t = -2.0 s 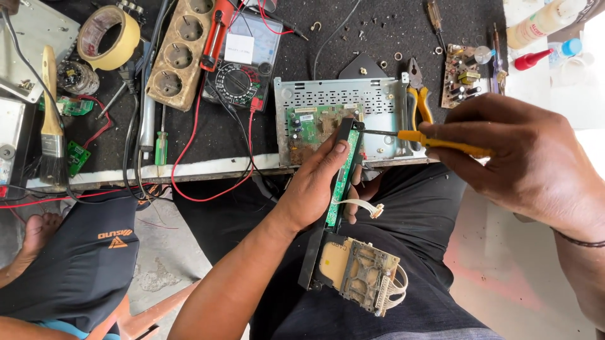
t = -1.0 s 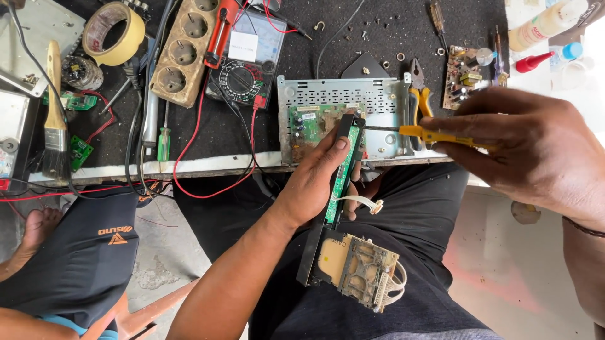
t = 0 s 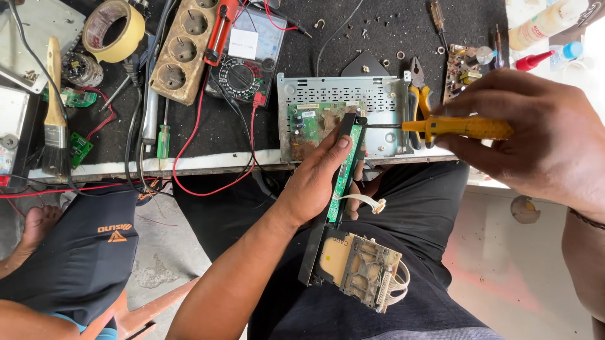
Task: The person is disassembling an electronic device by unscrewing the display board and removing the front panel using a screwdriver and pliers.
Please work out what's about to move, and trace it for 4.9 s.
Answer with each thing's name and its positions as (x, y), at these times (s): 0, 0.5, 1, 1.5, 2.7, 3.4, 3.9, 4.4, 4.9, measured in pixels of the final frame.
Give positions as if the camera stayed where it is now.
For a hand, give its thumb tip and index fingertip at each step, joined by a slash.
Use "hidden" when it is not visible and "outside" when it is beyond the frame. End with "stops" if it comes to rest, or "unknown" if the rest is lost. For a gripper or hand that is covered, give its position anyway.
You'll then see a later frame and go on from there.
yellow-handled screwdriver: (441, 127) (439, 121) (442, 115) (437, 114) (469, 65) (512, 70) (450, 126) (446, 129) (444, 133)
black front panel with card reader: (324, 212) (323, 210) (324, 208) (324, 204) (359, 122) (334, 120) (322, 178) (325, 182) (327, 182)
narrow green display board: (344, 171) (342, 167) (344, 166) (343, 163) (378, 75) (355, 76) (348, 135) (352, 140) (353, 142)
left hand: (347, 142)/(356, 114) (344, 137)/(356, 114) (346, 134)/(361, 116) (343, 132)/(356, 109) (375, 36)/(412, 52) (359, 35)/(375, 65) (350, 100)/(355, 148) (357, 104)/(361, 139) (352, 101)/(360, 149)
right hand: (440, 137)/(441, 114) (440, 131)/(442, 99) (438, 128)/(438, 88) (438, 123)/(440, 99) (467, 74)/(482, 52) (512, 75)/(527, 61) (453, 139)/(465, 115) (450, 141)/(462, 119) (454, 143)/(461, 126)

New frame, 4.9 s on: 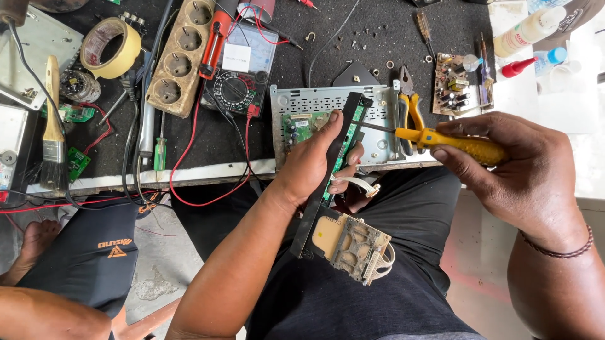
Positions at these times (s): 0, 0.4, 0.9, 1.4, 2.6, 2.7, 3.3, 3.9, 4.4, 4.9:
yellow-handled screwdriver: (430, 139) (424, 150) (416, 155) (425, 144) (423, 133) (423, 132) (426, 126) (428, 122) stops
left hand: (340, 110)/(350, 155) (342, 121)/(355, 89) (340, 124)/(355, 96) (341, 121)/(355, 91) (339, 116)/(352, 88) (337, 115)/(351, 89) (338, 114)/(353, 88) (339, 114)/(357, 89) (338, 112)/(356, 89) (337, 109)/(353, 86)
right hand: (440, 148)/(446, 131) (432, 169)/(425, 133) (423, 172)/(418, 140) (434, 155)/(426, 129) (438, 134)/(429, 121) (427, 144)/(418, 120) (432, 139)/(429, 114) (436, 138)/(430, 111) (434, 136)/(428, 111) (429, 132)/(432, 109)

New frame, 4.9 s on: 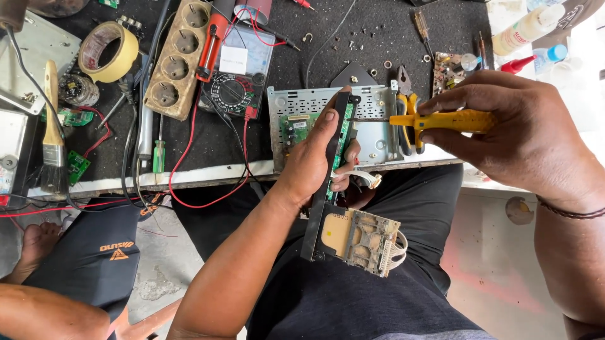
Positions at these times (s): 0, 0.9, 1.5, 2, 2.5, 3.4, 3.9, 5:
yellow-handled screwdriver: (425, 121) (434, 125) (417, 106) (383, 129) (394, 41) (410, 150) (467, 190) (402, 197)
black front panel with card reader: (324, 189) (321, 172) (332, 181) (336, 186) (318, 183) (336, 157) (314, 162) (314, 167)
narrow green display board: (340, 149) (329, 133) (344, 140) (349, 140) (326, 144) (329, 112) (300, 116) (304, 124)
left hand: (334, 111)/(350, 87) (345, 125)/(325, 74) (364, 140)/(343, 84) (368, 141)/(348, 91) (337, 129)/(336, 126) (311, 101)/(351, 93) (298, 112)/(329, 101) (321, 128)/(343, 127)
right hand: (426, 133)/(429, 110) (435, 142)/(438, 110) (399, 150)/(393, 109) (369, 150)/(378, 146) (385, 60)/(391, 57) (399, 170)/(403, 167) (476, 215)/(499, 171) (419, 226)/(418, 189)

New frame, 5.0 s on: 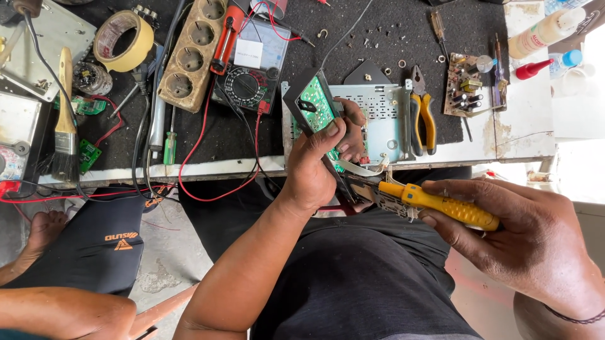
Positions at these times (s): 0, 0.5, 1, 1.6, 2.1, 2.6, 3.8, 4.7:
yellow-handled screwdriver: (418, 196) (419, 196) (417, 192) (415, 195) (407, 197) (407, 196) (424, 193) (408, 217)
narrow green display board: (322, 119) (321, 119) (320, 118) (322, 118) (320, 115) (314, 115) (342, 114) (351, 119)
left hand: (341, 124)/(361, 124) (341, 126)/(361, 122) (339, 125)/(359, 120) (342, 125)/(362, 120) (338, 123)/(354, 128) (332, 119)/(359, 116) (344, 133)/(369, 102) (324, 124)/(379, 127)
right hand: (434, 226)/(434, 189) (435, 222)/(436, 186) (434, 216)/(437, 184) (429, 223)/(429, 188) (423, 220)/(421, 194) (423, 214)/(414, 195) (449, 201)/(417, 172) (430, 238)/(404, 198)

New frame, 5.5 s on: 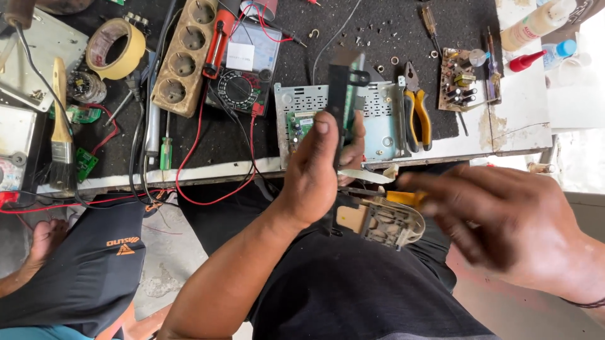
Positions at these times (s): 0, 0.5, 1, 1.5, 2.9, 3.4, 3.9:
yellow-handled screwdriver: (408, 198) (423, 210) (421, 219) (422, 228) (420, 202) (417, 193) (406, 189)
black front panel with card reader: (337, 156) (322, 159) (329, 155) (330, 154) (322, 156) stops
narrow green display board: (350, 111) (332, 125) (344, 132) (346, 138) (327, 116) (322, 116) (320, 115)
left hand: (325, 125)/(368, 130) (297, 132)/(363, 130) (311, 149)/(374, 148) (313, 169)/(373, 164) (298, 124)/(360, 133) (292, 117)/(353, 132) (286, 115)/(350, 127)
right hand: (427, 211)/(405, 179) (438, 223)/(415, 201) (438, 214)/(398, 208) (440, 224)/(399, 221) (434, 218)/(421, 186) (438, 206)/(419, 177) (433, 204)/(410, 178)

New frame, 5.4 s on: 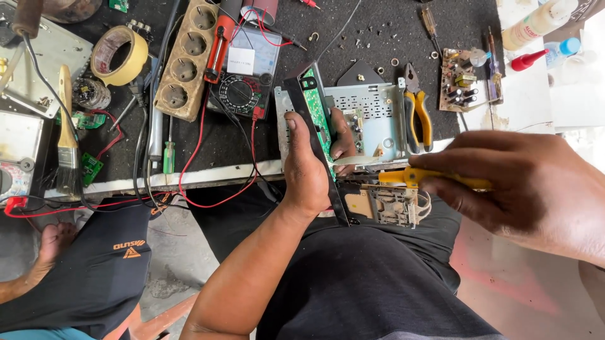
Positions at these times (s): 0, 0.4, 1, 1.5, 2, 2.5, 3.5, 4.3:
yellow-handled screwdriver: (414, 177) (418, 173) (422, 172) (448, 167) (462, 68) (448, 52) (445, 144) (481, 100)
black front panel with card reader: (321, 157) (324, 155) (325, 152) (319, 150) (313, 155) (316, 161) (341, 179) (335, 168)
narrow green display board: (319, 118) (321, 115) (322, 112) (315, 111) (305, 122) (314, 122) (370, 147) (419, 132)
left hand: (291, 119)/(345, 131) (292, 113)/(348, 124) (293, 108)/(347, 125) (285, 105)/(340, 120) (275, 114)/(326, 127) (297, 115)/(336, 125) (329, 124)/(377, 166) (308, 124)/(357, 136)
right hand: (433, 187)/(414, 164) (429, 198)/(413, 146) (437, 181)/(419, 161) (461, 181)/(450, 153) (461, 79)/(473, 63) (457, 57)/(457, 42) (406, 163)/(403, 160) (470, 109)/(461, 123)

